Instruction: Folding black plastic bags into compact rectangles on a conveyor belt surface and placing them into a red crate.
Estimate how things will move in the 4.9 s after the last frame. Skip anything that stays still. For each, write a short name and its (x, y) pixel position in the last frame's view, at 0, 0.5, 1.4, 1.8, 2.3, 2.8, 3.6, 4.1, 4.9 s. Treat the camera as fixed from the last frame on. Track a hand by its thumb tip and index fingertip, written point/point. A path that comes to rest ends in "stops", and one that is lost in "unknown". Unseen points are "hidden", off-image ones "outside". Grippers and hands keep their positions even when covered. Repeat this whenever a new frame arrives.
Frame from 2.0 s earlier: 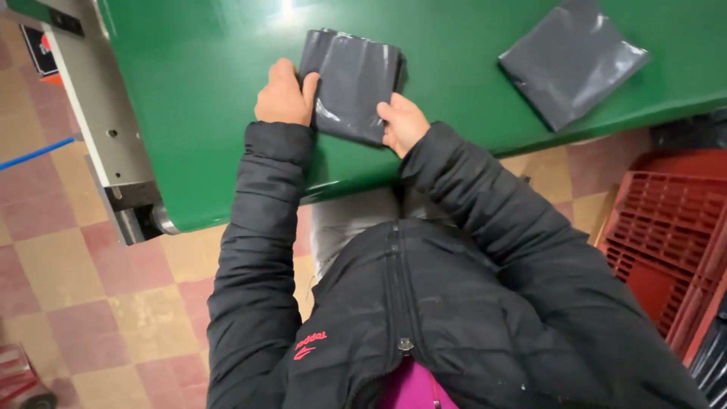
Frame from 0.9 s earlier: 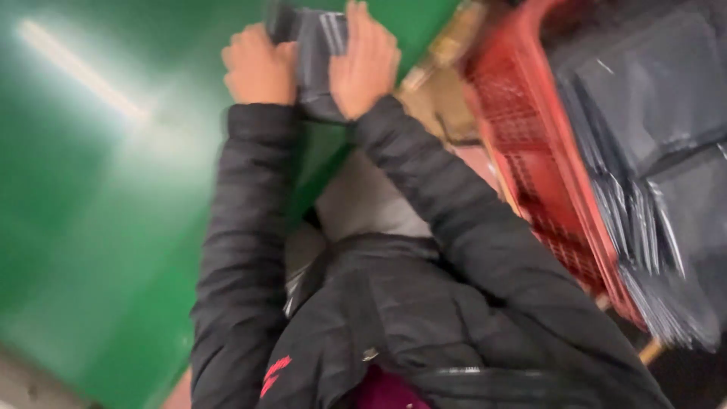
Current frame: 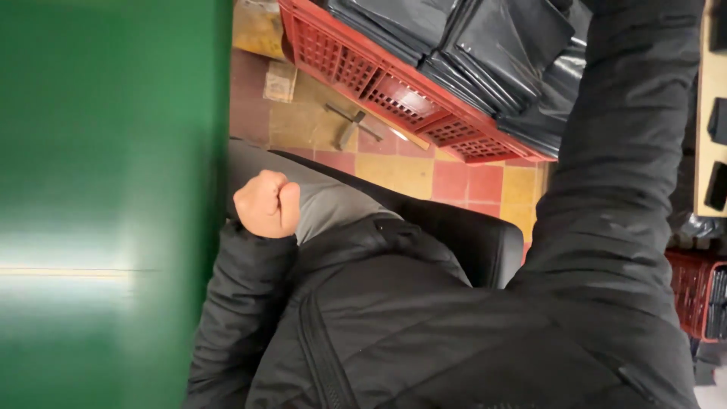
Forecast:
black plastic bag: hidden hidden (163, 76) (143, 142) (121, 112) (104, 110) (139, 147) (140, 139) (183, 100)
left hand: (291, 180)/(284, 189) (267, 211)/(261, 225) (206, 202)/(184, 188) (131, 302)/(114, 295) (25, 223)/(20, 235) outside outside/(17, 220) (144, 240)/(137, 244) (93, 147)/(89, 161)

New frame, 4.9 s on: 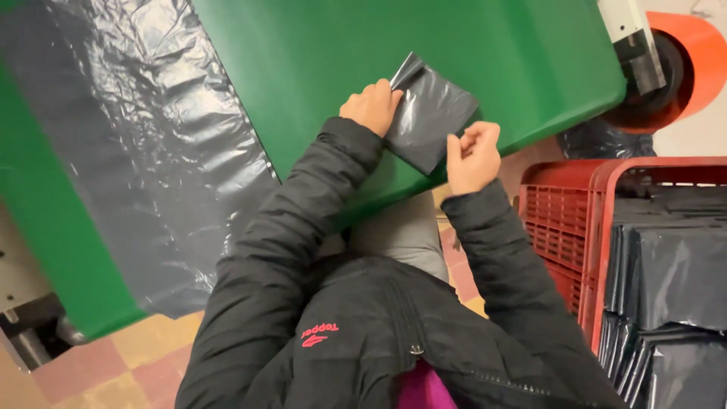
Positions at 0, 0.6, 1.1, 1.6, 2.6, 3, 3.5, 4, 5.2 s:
black plastic bag: (429, 114) (421, 94) (402, 100) (402, 100) (402, 100) (402, 100) (402, 100) (402, 100) (413, 95)
black plastic bag: (142, 136) (142, 136) (165, 162) (159, 164) (169, 82) (144, 108) (147, 149) (200, 143) (409, 93)
left hand: (400, 94)/(382, 94) (341, 160)/(332, 138) (161, 270)/(155, 254) (77, 270)/(67, 258) (147, 95)/(113, 65) outside/(48, 87) (89, 217)/(65, 202) (115, 148)/(146, 170) (391, 66)/(368, 55)
right hand: (445, 139)/(456, 132) (365, 134)/(363, 88) (280, 236)/(243, 218) (273, 203)/(269, 195) (178, 4)/outside (161, 98)/(141, 94) (188, 173)/(166, 166) (211, 200)/(203, 188) (425, 98)/(462, 71)

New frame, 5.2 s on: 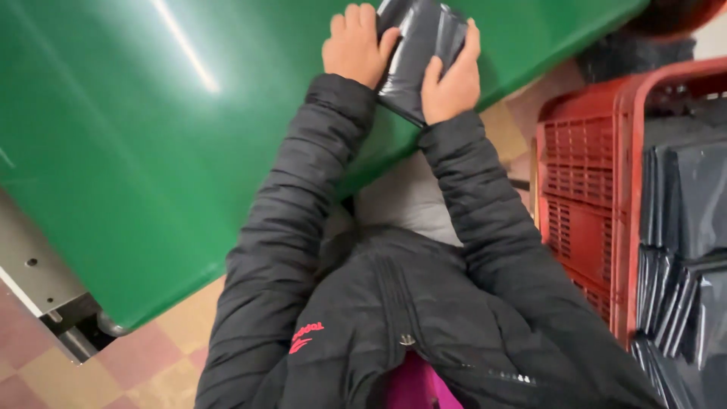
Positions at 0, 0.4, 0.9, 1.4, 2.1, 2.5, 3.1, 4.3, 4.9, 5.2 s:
black plastic bag: (423, 59) (410, 110) hidden hidden hidden hidden hidden hidden hidden hidden
black plastic bag: (418, 57) (446, 108) hidden hidden hidden hidden hidden hidden hidden hidden
black plastic bag: hidden hidden hidden hidden hidden outside (433, 78) (412, 41) (417, 60) (411, 74)
left hand: (394, 30)/(367, 21) (420, 101)/(414, 84) (547, 195)/(530, 188) (538, 196)/(521, 199) (469, 187)/(473, 154) (466, 162)/(471, 111) (427, 191)/(441, 169) (356, 15)/(337, 3) (301, 50)/(355, 47) (347, 91)/(330, 73)
right hand: (436, 60)/(475, 23) (457, 103)/(505, 44) unknown

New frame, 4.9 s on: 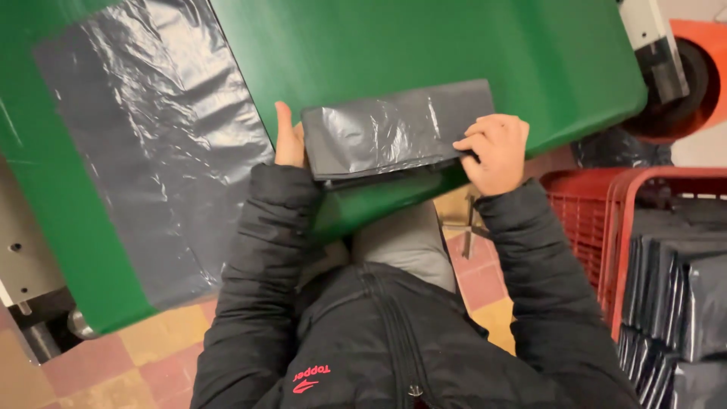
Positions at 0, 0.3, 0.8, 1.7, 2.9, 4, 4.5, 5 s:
black plastic bag: (398, 131) (390, 147) (421, 156) (412, 120) stops
black plastic bag: (159, 148) (159, 148) (159, 148) (159, 148) (168, 124) (151, 98) (168, 154) (211, 159)
left hand: (278, 104)/(336, 106) (319, 159)/(305, 136) (387, 220)/(381, 214) (344, 180)/(323, 161) (16, 142)/(124, 137) (102, 111)/(131, 94) (98, 191)/(74, 163) (192, 227)/(190, 225)
right hand: (464, 150)/(461, 144) (454, 170)/(450, 166) (395, 221)/(384, 200) (425, 190)/(447, 164) (259, 98)/(235, 83) (169, 25)/(166, 8) (235, 165)/(218, 161) (221, 233)/(194, 221)

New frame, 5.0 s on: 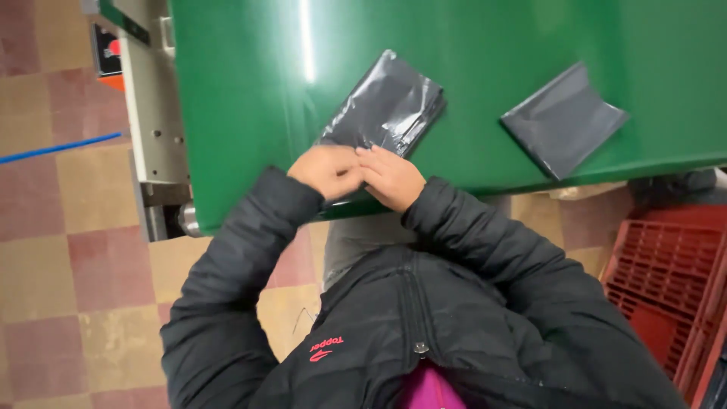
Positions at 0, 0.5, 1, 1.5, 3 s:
black plastic bag: (565, 120) (565, 120) (640, 102) (628, 114) outside
black plastic bag: (381, 114) (397, 111) (635, 98) (672, 108) outside
left hand: (348, 171)/(345, 170) (368, 102)/(347, 102) (574, 83)/(563, 71) (628, 92)/(608, 77) outside
right hand: (370, 184)/(356, 165) (414, 136)/(405, 122) (623, 115)/(684, 97) (665, 129)/(724, 105) outside

